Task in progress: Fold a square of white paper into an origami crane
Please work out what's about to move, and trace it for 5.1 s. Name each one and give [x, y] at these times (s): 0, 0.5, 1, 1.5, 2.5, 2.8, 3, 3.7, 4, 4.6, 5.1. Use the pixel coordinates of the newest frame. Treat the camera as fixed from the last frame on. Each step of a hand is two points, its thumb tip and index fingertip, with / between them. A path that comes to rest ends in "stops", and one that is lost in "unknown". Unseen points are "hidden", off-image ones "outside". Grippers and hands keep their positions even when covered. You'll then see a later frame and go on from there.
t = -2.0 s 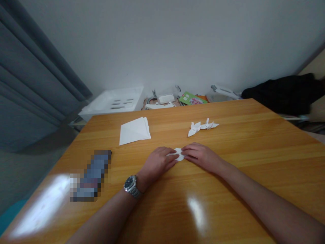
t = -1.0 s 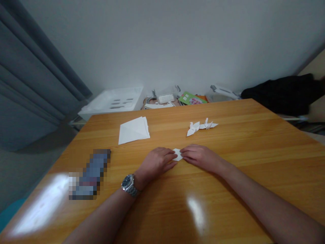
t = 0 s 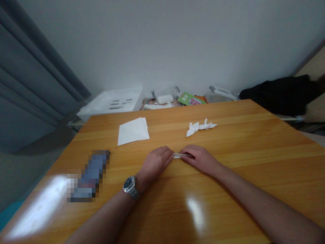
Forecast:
left hand: [174, 157]/[172, 158] [173, 156]/[172, 157] [173, 156]/[176, 152] [175, 163]/[179, 156] [176, 163]/[179, 158] [177, 163]/[178, 158] [177, 162]/[177, 158] [177, 159]/[176, 160] [176, 157]/[175, 159] [175, 156]/[175, 157] [175, 155]/[175, 156]
right hand: [182, 157]/[181, 157] [181, 157]/[182, 157] [184, 150]/[185, 153] [185, 152]/[184, 152] [183, 159]/[180, 159] [183, 159]/[181, 161] [182, 159]/[181, 161] [182, 159]/[182, 160] [181, 157]/[181, 159] [182, 155]/[181, 157] [181, 154]/[181, 156]

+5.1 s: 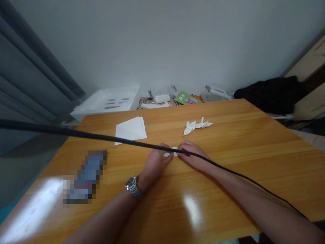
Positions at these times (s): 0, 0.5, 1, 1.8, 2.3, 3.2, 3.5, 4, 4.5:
left hand: [172, 154]/[173, 154] [172, 154]/[174, 155] [173, 161]/[175, 157] [167, 163]/[172, 156] [168, 166]/[172, 155] [174, 168]/[176, 155] [173, 165]/[175, 155] [170, 162]/[172, 157] [165, 157]/[172, 154]
right hand: [179, 153]/[179, 155] [178, 154]/[178, 156] [180, 158]/[175, 156] [184, 161]/[176, 153] [184, 160]/[176, 153] [180, 159]/[175, 155] [180, 155]/[176, 155] stops

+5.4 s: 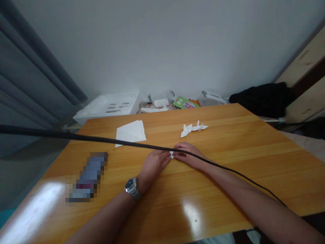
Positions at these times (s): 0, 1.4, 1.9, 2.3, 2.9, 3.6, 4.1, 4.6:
left hand: [171, 158]/[172, 156] [169, 154]/[171, 155] [167, 164]/[171, 156] [162, 167]/[168, 158] [166, 164]/[171, 154] [168, 156]/[170, 156] stops
right hand: [174, 157]/[173, 156] [175, 159]/[173, 158] [178, 161]/[172, 157] [182, 162]/[174, 154] [180, 162]/[174, 158] [174, 155]/[174, 155] stops

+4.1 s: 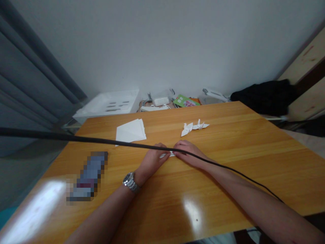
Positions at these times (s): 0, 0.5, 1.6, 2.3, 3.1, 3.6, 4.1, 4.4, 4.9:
left hand: [169, 154]/[170, 155] [171, 154]/[172, 154] [169, 153]/[169, 155] [167, 154]/[168, 155] [166, 153]/[169, 155] [169, 154]/[170, 155] [170, 155]/[171, 156] [172, 158]/[173, 157] [172, 161]/[175, 152]
right hand: [174, 153]/[174, 154] [174, 153]/[174, 153] [180, 151]/[180, 153] [178, 152]/[179, 154] [176, 157]/[173, 155] [176, 153]/[176, 153] [175, 154]/[176, 155] [177, 156]/[175, 156] [177, 159]/[172, 149]

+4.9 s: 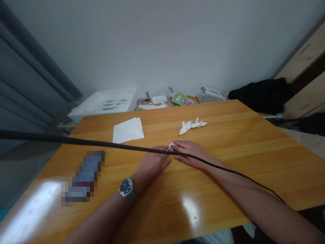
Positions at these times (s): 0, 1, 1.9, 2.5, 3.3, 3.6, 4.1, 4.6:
partly folded white paper crane: [170, 148] [171, 147] [173, 153] stops
left hand: [171, 160]/[173, 151] [172, 162]/[174, 152] [168, 173]/[176, 164] [168, 159]/[172, 151] [171, 159]/[172, 154] [169, 156]/[171, 154] [169, 152]/[170, 152] [168, 150]/[169, 150]
right hand: [176, 157]/[170, 147] [181, 146]/[177, 137] [178, 153]/[171, 146] [178, 155]/[172, 153] [175, 154]/[172, 154] [175, 154]/[172, 154] [173, 151]/[173, 153] [173, 149]/[172, 150]

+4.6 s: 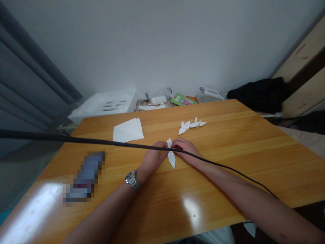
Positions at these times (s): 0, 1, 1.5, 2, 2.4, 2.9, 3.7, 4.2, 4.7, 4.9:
partly folded white paper crane: [171, 153] [165, 149] [165, 148] [165, 146] [166, 145] [168, 151] [169, 152] [169, 152] [166, 156] [167, 156]
left hand: [168, 150]/[169, 150] [166, 152]/[168, 147] [165, 150]/[166, 149] [166, 158]/[168, 148] [167, 158]/[168, 148] [165, 154]/[166, 154] [165, 152]/[166, 151] [166, 154]/[168, 154] [163, 154]/[168, 151] [164, 156]/[168, 152]

